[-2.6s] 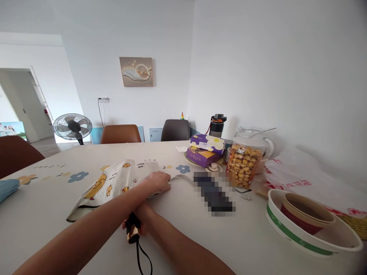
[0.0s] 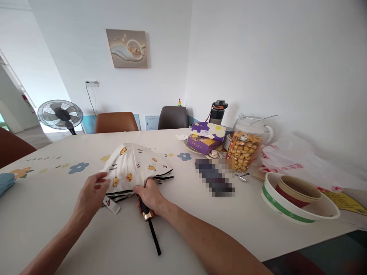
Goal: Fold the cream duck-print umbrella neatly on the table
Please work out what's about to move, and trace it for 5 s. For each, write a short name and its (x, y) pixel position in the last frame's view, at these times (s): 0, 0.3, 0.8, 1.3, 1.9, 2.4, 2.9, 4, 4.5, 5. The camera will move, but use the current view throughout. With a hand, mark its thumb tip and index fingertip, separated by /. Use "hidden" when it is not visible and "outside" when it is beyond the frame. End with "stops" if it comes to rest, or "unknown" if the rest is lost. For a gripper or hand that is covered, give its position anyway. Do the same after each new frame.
cream duck-print umbrella: (135, 172) (134, 171) (134, 174) (144, 168) (142, 166) (133, 153) (130, 154) (131, 156) (132, 154) (126, 154)
left hand: (108, 178)/(107, 175) (137, 167)/(131, 174) (136, 169)/(134, 172) (123, 163)/(119, 165) (117, 174)/(115, 175) (111, 164)/(107, 167) (105, 159)/(100, 158) (154, 154)/(155, 155) (148, 137)/(150, 135) unknown
right hand: (135, 189)/(139, 187) (133, 192)/(137, 185) (127, 194)/(129, 194) (140, 181)/(142, 183) (137, 181)/(140, 183) (131, 165)/(134, 167) (131, 160)/(133, 163) (136, 155)/(134, 162) (132, 158)/(135, 162) (130, 158)/(133, 161)

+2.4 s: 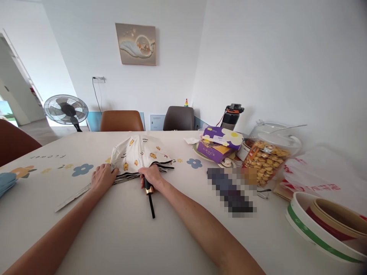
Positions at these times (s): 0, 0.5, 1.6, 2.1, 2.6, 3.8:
left hand: (117, 169)/(112, 171) (110, 163)/(105, 160) (162, 159)/(163, 160) (157, 142)/(159, 139) unknown
right hand: (139, 172)/(141, 174) (139, 167)/(140, 170) (144, 160)/(142, 167) (140, 164)/(143, 169) (138, 165)/(140, 168) (134, 168)/(138, 173)

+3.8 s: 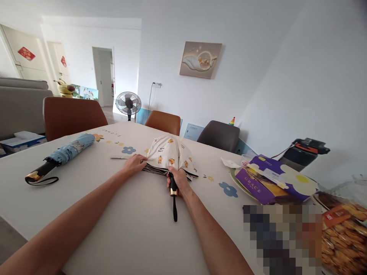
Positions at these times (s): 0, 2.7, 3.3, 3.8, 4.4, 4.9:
cream duck-print umbrella: (171, 157) (168, 170) (157, 170) (155, 170) (163, 175) (170, 168)
left hand: (144, 162)/(148, 161) (172, 172)/(164, 170) (158, 163)/(158, 163) (153, 159)/(163, 162) (164, 167)/(161, 171) (154, 159)/(154, 164)
right hand: (168, 166)/(170, 173) (159, 183)/(160, 193) (160, 181)/(155, 189) (148, 195)/(142, 194) (154, 189)/(150, 188) (158, 189)/(165, 198)

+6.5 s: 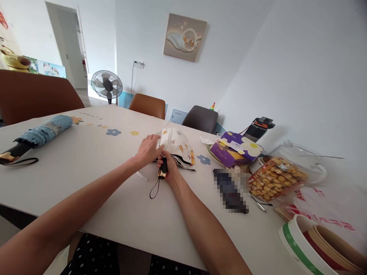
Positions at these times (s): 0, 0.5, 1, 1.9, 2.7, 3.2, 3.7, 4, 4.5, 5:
cream duck-print umbrella: (172, 148) (169, 145) (168, 141) (163, 144) (164, 146) (165, 146) (166, 146) (164, 147) (162, 147) (164, 143)
right hand: (162, 151)/(160, 155) (162, 151)/(179, 137) (161, 148)/(159, 151) (158, 153)/(159, 156) (168, 148)/(163, 153) (168, 148)/(165, 155) (168, 147)/(166, 155) (165, 147)/(163, 156) (167, 147)/(160, 155) (167, 147)/(165, 155)

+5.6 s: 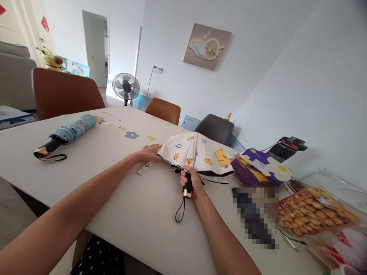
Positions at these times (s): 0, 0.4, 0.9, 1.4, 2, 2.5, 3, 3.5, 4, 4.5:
cream duck-print umbrella: (192, 155) (190, 155) (188, 156) (184, 155) (177, 154) (166, 153) (173, 158) (176, 158) (171, 153) (168, 154)
left hand: (162, 159)/(163, 147) (169, 149)/(166, 147) (164, 152)/(163, 148) unknown
right hand: (185, 165)/(187, 170) (181, 168)/(182, 173) (181, 168)/(182, 171) (169, 173)/(173, 177) (164, 174)/(165, 176) (154, 175)/(157, 178) (163, 166)/(163, 168) (161, 168)/(161, 168) (161, 166)/(162, 169) (169, 160)/(166, 168)

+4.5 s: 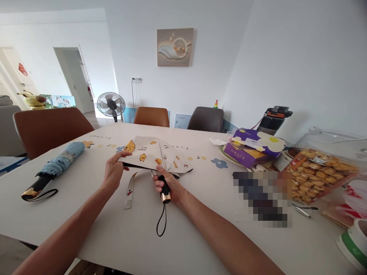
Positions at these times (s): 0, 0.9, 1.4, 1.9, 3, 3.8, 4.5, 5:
cream duck-print umbrella: (157, 158) (160, 159) (165, 159) (161, 155) (172, 158) (167, 158) (166, 158) (172, 157)
left hand: (122, 168)/(131, 154) (158, 159)/(159, 148) (163, 151)/(160, 152) (156, 145)/(156, 145) (186, 153)/(192, 153) (134, 153)/(137, 145) (138, 160)/(142, 157) unknown
right hand: (158, 164)/(158, 173) (151, 176)/(155, 179) (150, 178)/(154, 180) (148, 180)/(148, 183) (158, 173)/(158, 176) (160, 166)/(159, 174) (159, 172)/(162, 177) (156, 175)/(160, 179)

